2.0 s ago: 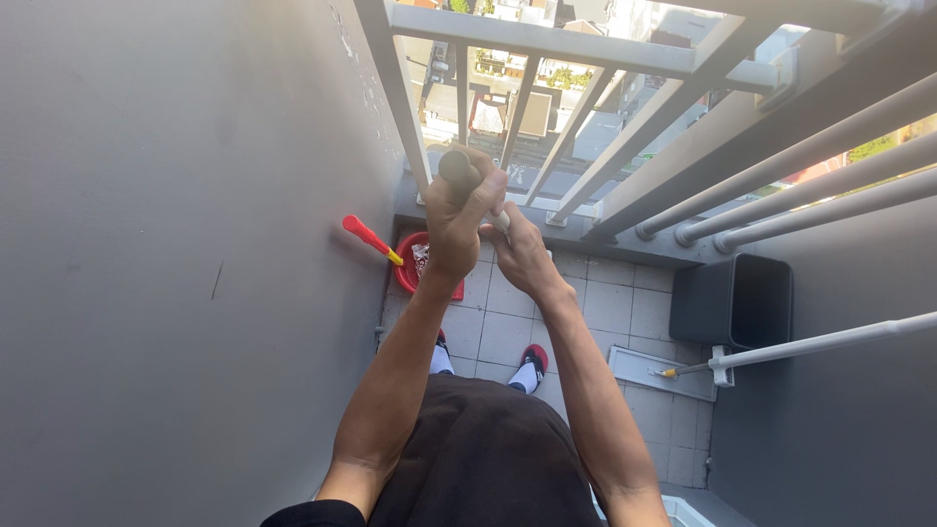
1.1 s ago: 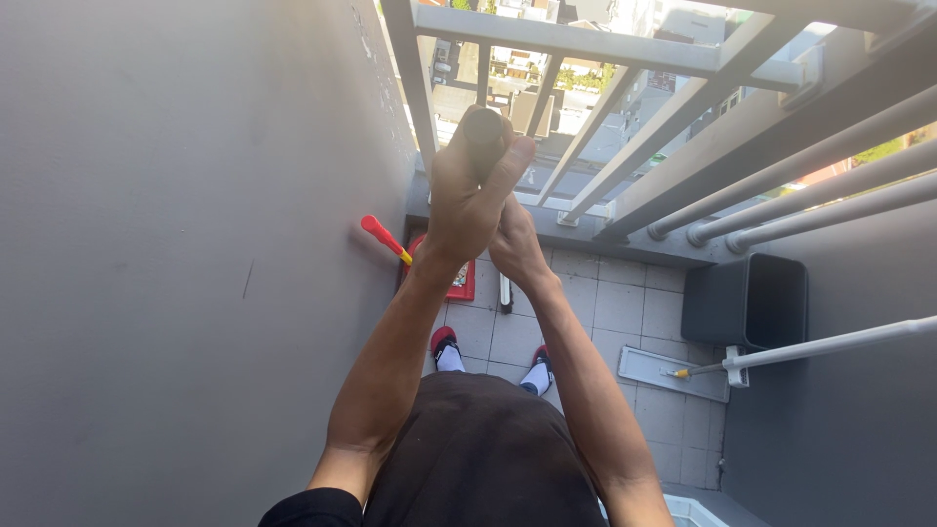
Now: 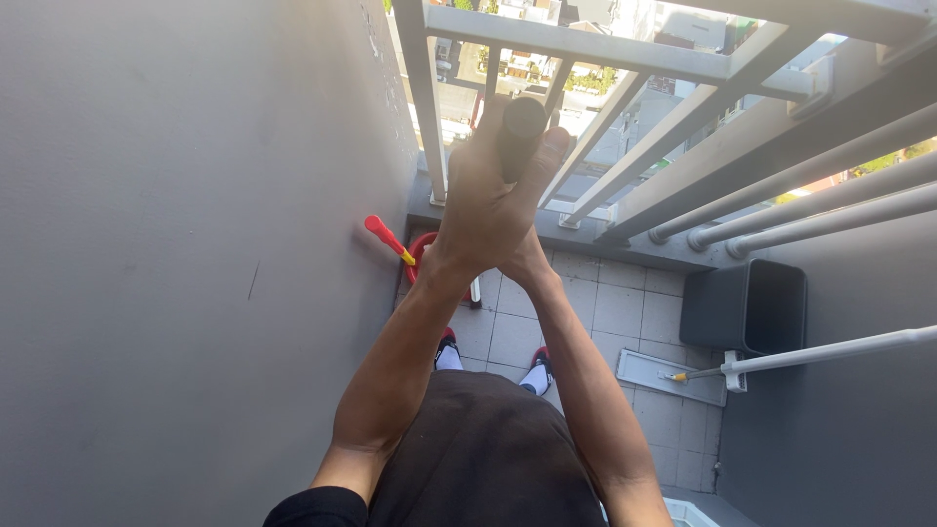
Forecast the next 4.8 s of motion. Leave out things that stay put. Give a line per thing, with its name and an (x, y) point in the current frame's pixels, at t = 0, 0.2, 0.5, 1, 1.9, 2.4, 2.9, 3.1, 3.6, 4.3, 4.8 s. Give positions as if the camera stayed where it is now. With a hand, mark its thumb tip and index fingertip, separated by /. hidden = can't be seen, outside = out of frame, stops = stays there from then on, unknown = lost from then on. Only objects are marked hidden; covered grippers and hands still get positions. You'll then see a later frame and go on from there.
white broom with dark grip: (511, 168) (521, 167) (539, 179) (527, 221) (508, 224) (467, 189) (467, 188) (470, 187) (475, 191) (457, 191) (518, 236)
left hand: (559, 141)/(550, 136) (572, 140)/(558, 127) (600, 156)/(588, 143) (538, 159)/(534, 168) (520, 171)/(514, 177) (500, 160)/(489, 172) (508, 161)/(493, 170) (512, 159)/(496, 164) (522, 165)/(507, 168) (507, 172)/(498, 178) (540, 180)/(531, 187)
right hand: (476, 227)/(480, 202) (480, 237)/(487, 207) (492, 236)/(497, 210) (515, 226)/(505, 191) (492, 225)/(489, 186) (458, 223)/(457, 204) (446, 229)/(449, 221) (445, 230)/(451, 225) (445, 234)/(451, 226) (452, 229)/(447, 201) (490, 236)/(483, 196)

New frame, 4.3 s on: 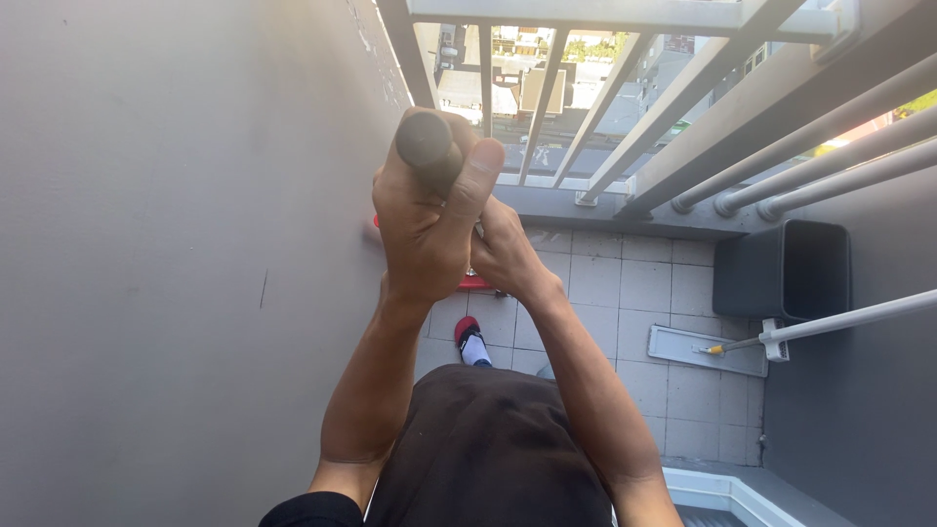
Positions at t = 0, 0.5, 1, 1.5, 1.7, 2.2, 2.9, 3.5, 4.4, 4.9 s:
white broom with dark grip: (447, 179) (518, 219) (523, 202) (560, 232) (574, 245) (589, 259) (605, 246) (710, 326) (869, 526) outside
left hand: (487, 153)/(480, 160) (530, 158)/(521, 166) (581, 171)/(564, 183) (631, 208)/(605, 213) (648, 224)/(620, 227) (692, 246)/(668, 254) (720, 282)/(683, 282) (882, 384)/(830, 373) outside outside
right hand: (450, 217)/(443, 189) (492, 221)/(482, 180) (502, 242)/(494, 228) (516, 281)/(504, 247) (527, 291)/(511, 260) (540, 288)/(532, 257) (567, 270)/(572, 244) (660, 307)/(677, 302) (821, 456)/(791, 453) (796, 491)/(788, 509)

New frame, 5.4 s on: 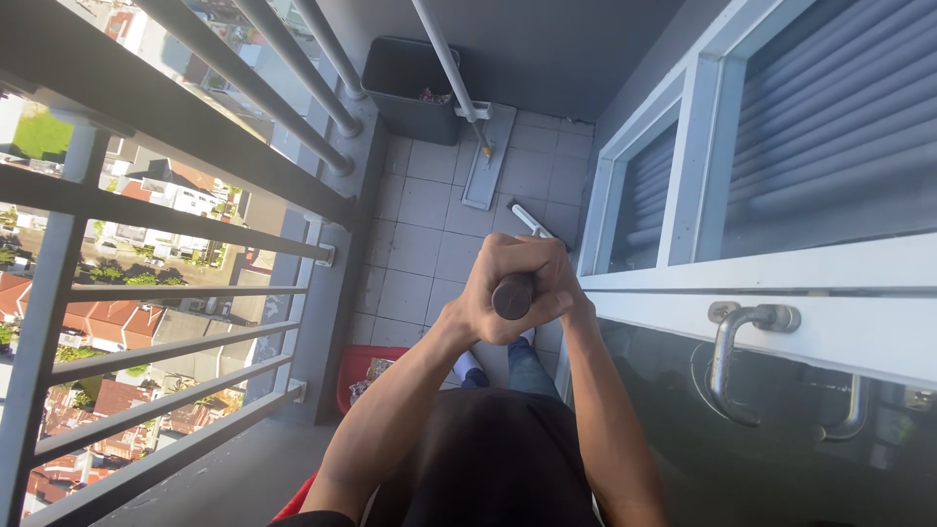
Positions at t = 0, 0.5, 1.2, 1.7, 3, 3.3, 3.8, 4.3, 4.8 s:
white broom with dark grip: (515, 291) (478, 320) (497, 342) (477, 323) (440, 297) (451, 290) (464, 285) (442, 312) (419, 297)
left hand: (555, 303)/(520, 295) (510, 338)/(476, 335) (525, 371)/(487, 376) (529, 353)/(494, 355) (483, 320)/(439, 336) (480, 321)/(440, 336) (480, 335)/(430, 356) (416, 292)/(373, 328) (397, 279)/(354, 306)
right hand: (502, 269)/(519, 267) (477, 282)/(475, 285) (470, 300)/(475, 286) (477, 310)/(486, 283) (434, 299)/(442, 282) (434, 303)/(438, 285) (456, 310)/(458, 283) (443, 293)/(444, 303) (423, 282)/(432, 297)

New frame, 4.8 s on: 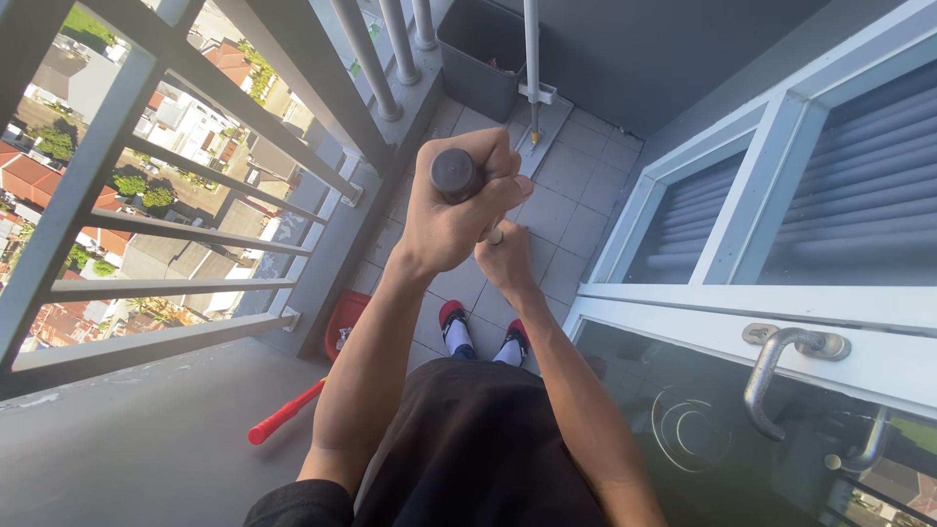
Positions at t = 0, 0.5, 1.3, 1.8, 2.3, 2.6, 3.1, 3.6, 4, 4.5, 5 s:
white broom with dark grip: (492, 233) (451, 215) (380, 171) (409, 209) (421, 231) (357, 244) (303, 260) (274, 272) (280, 269) (225, 331) (275, 341)
left hand: (519, 187)/(471, 201) (472, 166)/(423, 176) (388, 143)/(353, 176) (347, 156)/(338, 203) (373, 189)/(369, 231) (359, 203)/(357, 248) (289, 231)/(297, 269) (248, 255)/(262, 285) (229, 276)/(245, 306) (162, 337)/(187, 367) (188, 352)/(206, 385)
right hand: (478, 230)/(482, 248) (432, 218)/(444, 230) (385, 236)/(385, 207) (413, 215)/(422, 224) (420, 235)/(429, 242) (390, 266)/(397, 263) (341, 289)/(331, 273) (308, 324)/(287, 292) (330, 324)/(303, 294) (299, 327)/(295, 316) (309, 331)/(315, 328)

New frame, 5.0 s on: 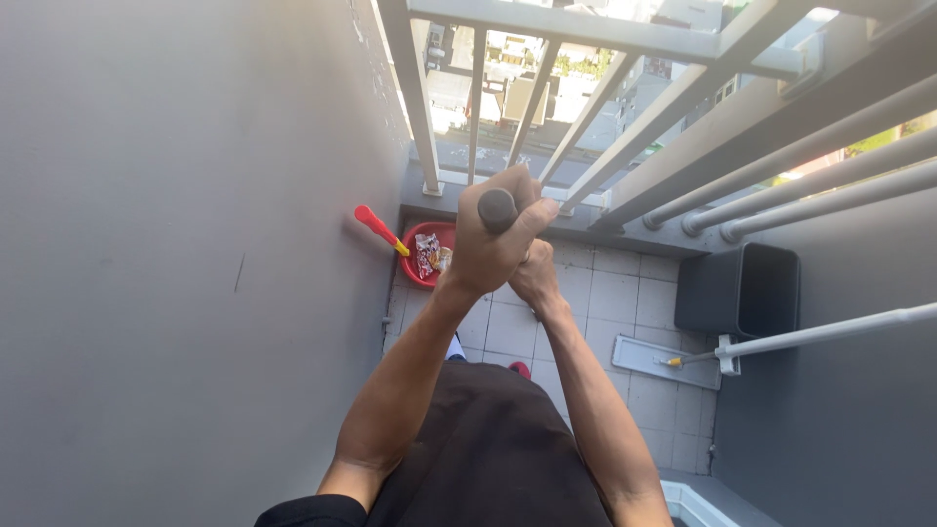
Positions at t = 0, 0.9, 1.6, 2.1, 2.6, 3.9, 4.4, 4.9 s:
white broom with dark grip: (512, 240) (472, 183) (500, 188) (530, 195) (536, 189) (495, 249) (398, 322) (327, 359)
left hand: (546, 206)/(518, 228) (512, 163)/(483, 186) (536, 163)/(504, 186) (590, 194)/(568, 163) (563, 194)/(570, 147) (514, 257)/(483, 230) (418, 320)/(389, 301) (336, 358)/(324, 344)
right hand: (497, 248)/(498, 251) (441, 229)/(453, 197) (451, 247)/(464, 211) (476, 244)/(501, 200) (489, 222)/(487, 224) (477, 284)/(468, 262) (408, 335)/(394, 325) (348, 364)/(333, 353)

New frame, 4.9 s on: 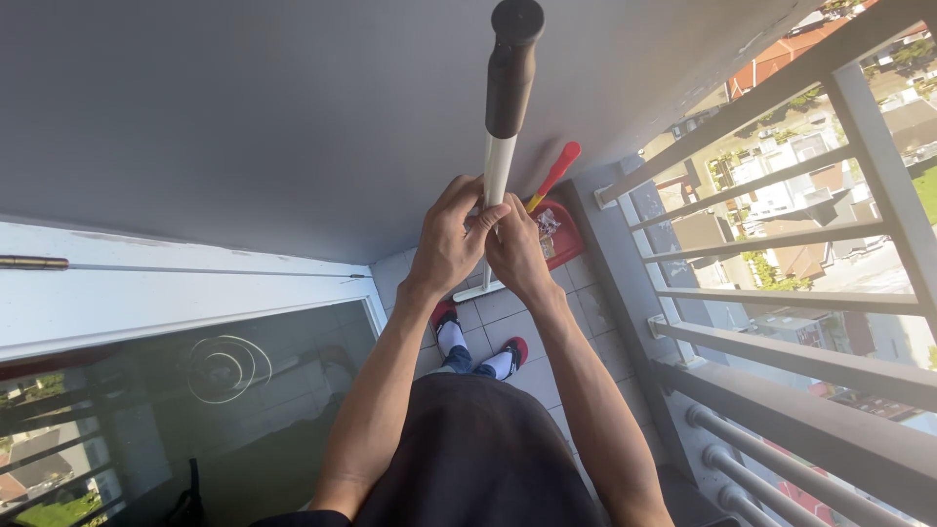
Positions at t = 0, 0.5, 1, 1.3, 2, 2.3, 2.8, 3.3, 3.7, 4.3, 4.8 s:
white broom with dark grip: (493, 199) (463, 161) (460, 146) (464, 146) (475, 129) stops
left hand: (505, 206)/(501, 188) (473, 161)/(468, 142) (464, 161)/(436, 118) (474, 183)/(469, 160) (551, 191)/(552, 173) (568, 177)/(565, 159) (569, 179)/(560, 159) (576, 173)/(572, 156) (579, 170)/(580, 157) (581, 171)/(581, 159) (584, 179)/(581, 172)
right hand: (478, 219)/(481, 201) (460, 186)/(464, 165) (454, 182)/(476, 133) (467, 188)/(488, 137) (569, 196)/(580, 172) (591, 195)/(607, 169) (584, 180)/(601, 155) (575, 176)/(584, 146) (578, 170)/(585, 150) (573, 171)/(586, 158) (581, 177)/(589, 169)

